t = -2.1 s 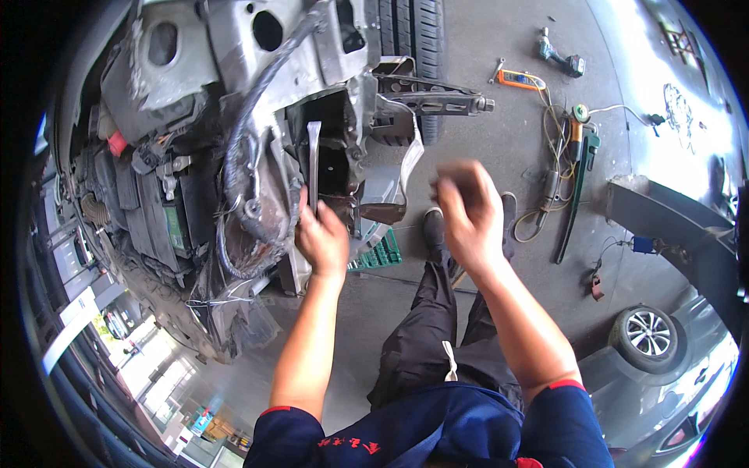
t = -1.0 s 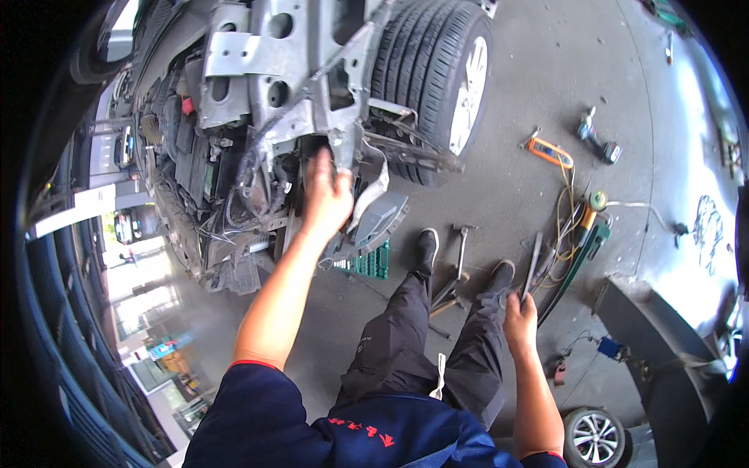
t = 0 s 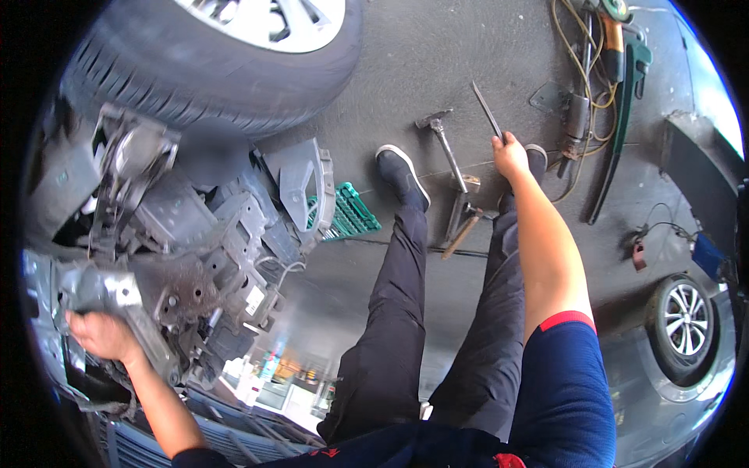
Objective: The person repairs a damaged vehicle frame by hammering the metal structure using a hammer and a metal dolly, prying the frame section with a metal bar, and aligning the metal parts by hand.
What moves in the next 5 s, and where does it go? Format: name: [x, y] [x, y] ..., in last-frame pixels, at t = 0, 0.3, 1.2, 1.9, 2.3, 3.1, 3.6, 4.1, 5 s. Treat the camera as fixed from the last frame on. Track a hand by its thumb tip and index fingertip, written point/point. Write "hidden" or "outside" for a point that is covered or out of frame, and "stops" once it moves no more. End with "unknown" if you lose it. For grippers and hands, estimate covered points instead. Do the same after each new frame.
steel-handled body hammer: [448, 152] [448, 152] [602, 252] [142, 391] [151, 402] [154, 414] [136, 383] [157, 381] [162, 379]
left hand: [82, 309]/[71, 306] [80, 329]/[71, 328] [92, 272]/[86, 259] [114, 277]/[101, 275] [110, 279]/[96, 275] [120, 273]/[105, 266] [111, 286]/[101, 285] [113, 287]/[100, 285] [98, 300]/[75, 285]
right hand: [496, 139]/[505, 137] [488, 165]/[500, 163] [550, 289]/[555, 277] [171, 419]/[166, 413] [174, 421]/[172, 416] [164, 421]/[163, 414] [162, 414]/[163, 411] [183, 415]/[189, 413] [192, 422]/[199, 399]

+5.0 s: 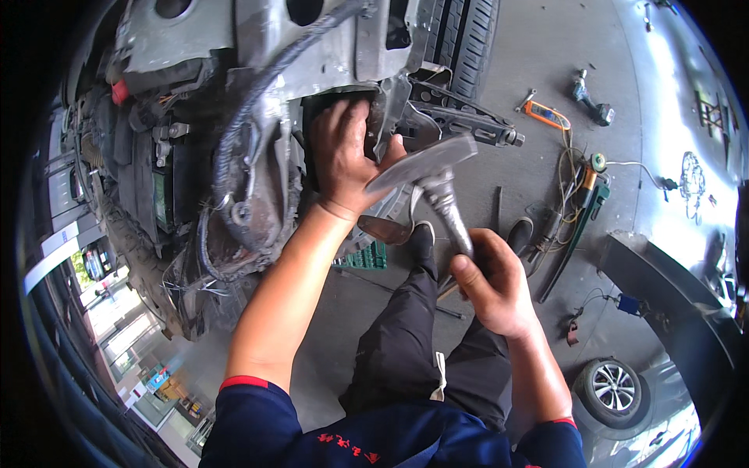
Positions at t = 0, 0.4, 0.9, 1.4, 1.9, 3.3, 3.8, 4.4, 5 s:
steel-handled body hammer: [451, 216] [558, 193] [539, 258] [513, 305] [534, 267] [563, 198] [571, 194] [548, 224] [492, 290]
left hand: [401, 134]/[370, 97] [391, 118]/[381, 90] [386, 141]/[372, 88] [403, 104]/[389, 100] [387, 100]/[374, 108] [382, 165]/[348, 156] [383, 148]/[355, 140] [379, 116]/[353, 108] [388, 123]/[379, 103]
right hand: [458, 257]/[457, 247] [563, 209]/[539, 213] [538, 270]/[532, 282] [509, 311]/[508, 319] [532, 273]/[526, 280] [562, 207]/[564, 213] [568, 205]/[570, 211] [541, 230]/[540, 239] [486, 302]/[490, 307]

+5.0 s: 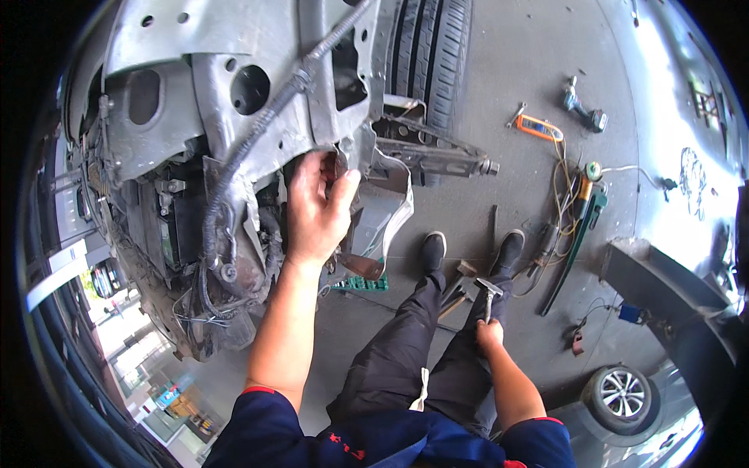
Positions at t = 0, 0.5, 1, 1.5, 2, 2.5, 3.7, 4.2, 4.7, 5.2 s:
left hand: [353, 173]/[346, 153] [347, 147]/[335, 155] [341, 147]/[327, 173] [346, 148]/[329, 171] [347, 146]/[338, 168] [312, 148]/[320, 139] [349, 162]/[341, 108] [317, 136]/[332, 106] [322, 135]/[334, 111] [326, 129]/[336, 97]

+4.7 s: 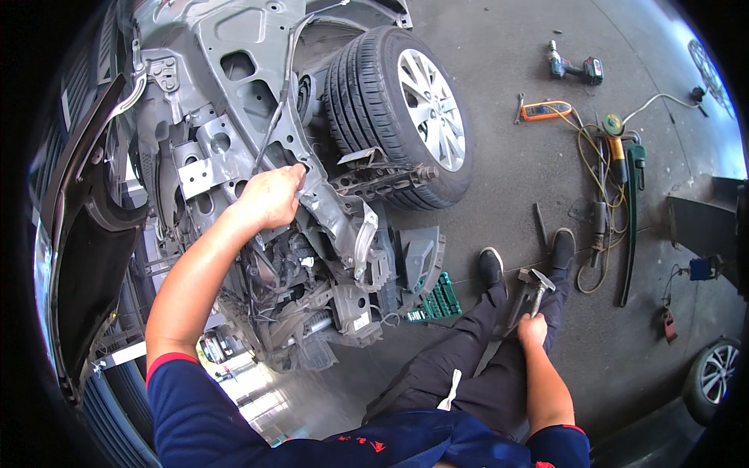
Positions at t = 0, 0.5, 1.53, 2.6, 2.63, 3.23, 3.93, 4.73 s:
steel-handled body hammer: [536, 304] [536, 300] [527, 310] [524, 264] [524, 261] [531, 230] [523, 234] [532, 227]
left hand: [290, 199]/[294, 184] [291, 195]/[294, 176] [308, 203]/[299, 190] [277, 203]/[277, 192] [268, 201]/[268, 189] [270, 235]/[264, 217] [258, 251]/[272, 235] [265, 260]/[276, 244]
right hand: [529, 315]/[534, 320] [528, 312]/[533, 318] [525, 316]/[531, 320] [532, 294]/[538, 301] [533, 293]/[539, 300] [555, 277]/[562, 285] [558, 290]/[569, 291] [570, 282]/[579, 280]

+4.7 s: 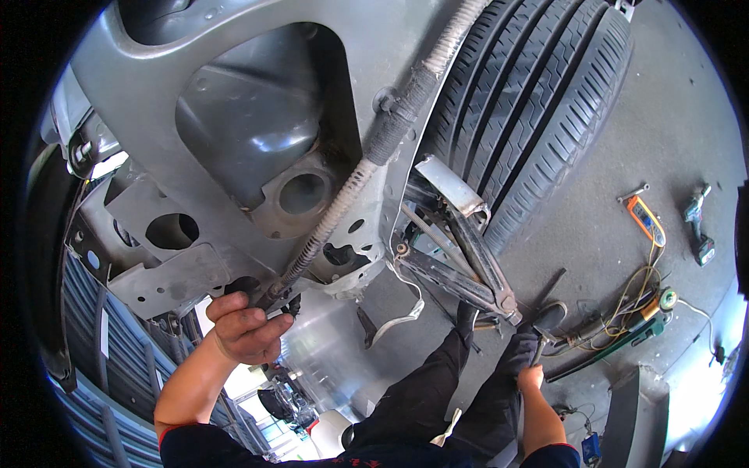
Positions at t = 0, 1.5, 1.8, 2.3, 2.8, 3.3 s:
steel-handled body hammer: [538, 353] [557, 301] [552, 307] [536, 308] [536, 308] hidden
left hand: [268, 328]/[286, 325] [259, 313]/[267, 305] [257, 312]/[260, 301] [260, 312]/[266, 303] [267, 317]/[282, 316] [269, 316]/[283, 317]
right hand: [528, 365]/[535, 368] [557, 307]/[566, 301] [545, 321]/[557, 314] [533, 307]/[533, 306] [429, 201]/[416, 198] [376, 227]/[365, 230]

